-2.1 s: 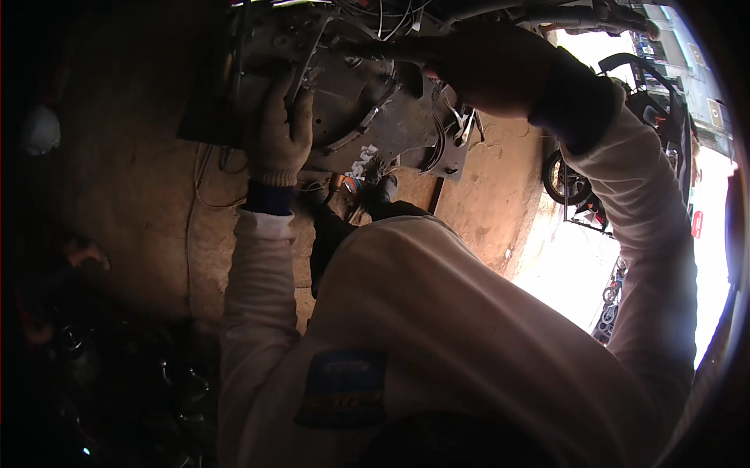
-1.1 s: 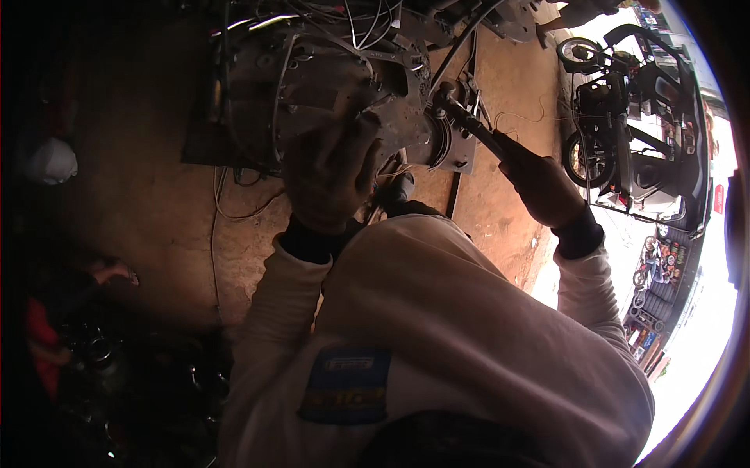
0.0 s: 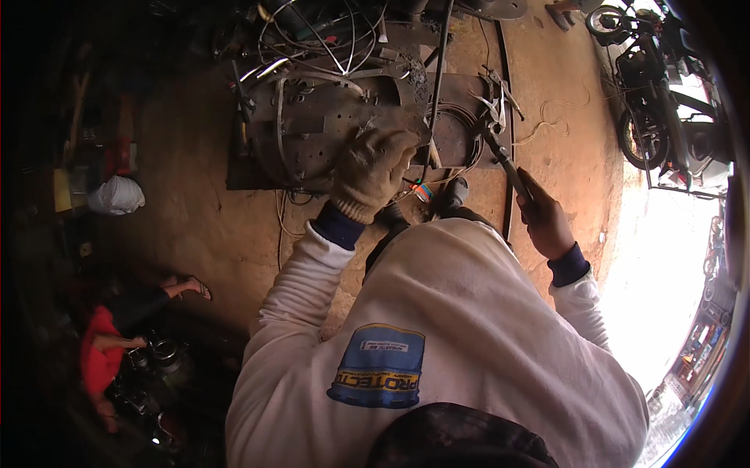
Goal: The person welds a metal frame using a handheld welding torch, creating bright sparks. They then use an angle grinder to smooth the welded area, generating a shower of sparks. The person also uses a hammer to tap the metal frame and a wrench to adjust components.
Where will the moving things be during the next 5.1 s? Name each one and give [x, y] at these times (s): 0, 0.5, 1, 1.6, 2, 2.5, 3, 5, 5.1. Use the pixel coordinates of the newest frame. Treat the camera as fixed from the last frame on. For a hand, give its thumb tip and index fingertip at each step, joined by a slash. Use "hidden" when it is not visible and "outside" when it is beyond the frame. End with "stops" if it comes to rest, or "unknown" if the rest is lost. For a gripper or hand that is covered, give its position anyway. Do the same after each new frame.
hammer: [504, 159] [500, 195] [492, 198] [482, 164] [466, 139] [480, 138] [480, 138] hidden hidden
orange angle grinder: hidden [388, 185] [388, 185] [388, 185] [388, 185] [388, 185] hidden [452, 127] [450, 126]
left hand: [407, 149]/[407, 138] [260, 184]/[252, 170] [232, 159]/[230, 159] [243, 224]/[232, 223] [409, 227]/[403, 214] [460, 204]/[464, 189] [409, 183]/[396, 169] [507, 141]/[483, 123] [503, 139]/[481, 122]
right hand: [520, 200]/[520, 174] [506, 223]/[508, 205] [502, 227]/[505, 210] [479, 184]/[485, 189] [480, 157]/[482, 154] [503, 179]/[504, 164] [529, 234]/[530, 226] [526, 203]/[519, 164] [525, 202]/[518, 165]

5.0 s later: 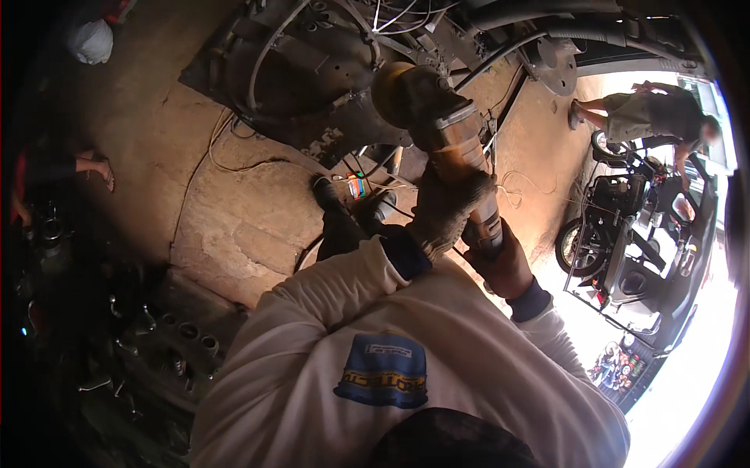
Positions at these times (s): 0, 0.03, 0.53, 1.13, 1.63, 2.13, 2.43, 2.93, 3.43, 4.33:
orange angle grinder: [451, 146] [451, 144] [440, 140] [428, 139] [430, 143] [449, 147] [432, 144] [418, 147] stops
left hand: [488, 190]/[477, 160] [487, 186]/[475, 158] [467, 165]/[461, 148] [446, 154]/[451, 137] [455, 166]/[448, 148] [478, 173]/[468, 150] [464, 162]/[453, 145] [447, 164]/[442, 147] [453, 163]/[444, 144] [443, 161]/[449, 151]
right hand: [466, 255]/[479, 215] [466, 253]/[477, 216] [480, 236]/[493, 198] [471, 223]/[490, 184] [466, 234]/[478, 198] [481, 250]/[468, 231] [480, 248]/[462, 216] [461, 244]/[453, 201] [464, 244]/[456, 210] [462, 245]/[452, 208]

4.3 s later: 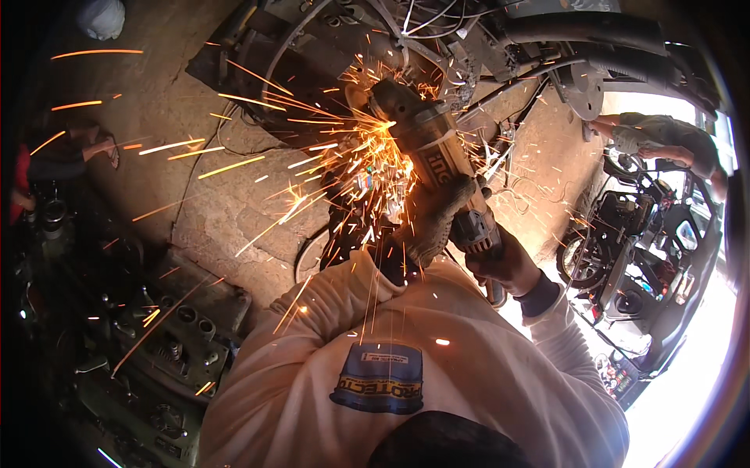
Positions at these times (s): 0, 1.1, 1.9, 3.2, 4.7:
orange angle grinder: [437, 156] [455, 183] [434, 163] [421, 149] [462, 151]
left hand: [463, 182]/[469, 169] [486, 219]/[479, 186] [469, 190]/[464, 172] [447, 174]/[456, 159] [496, 179]/[484, 163]
right hand: [470, 266]/[464, 226] [479, 285]/[478, 242] [469, 267]/[462, 230] [457, 255]/[456, 211] [489, 266]/[475, 239]

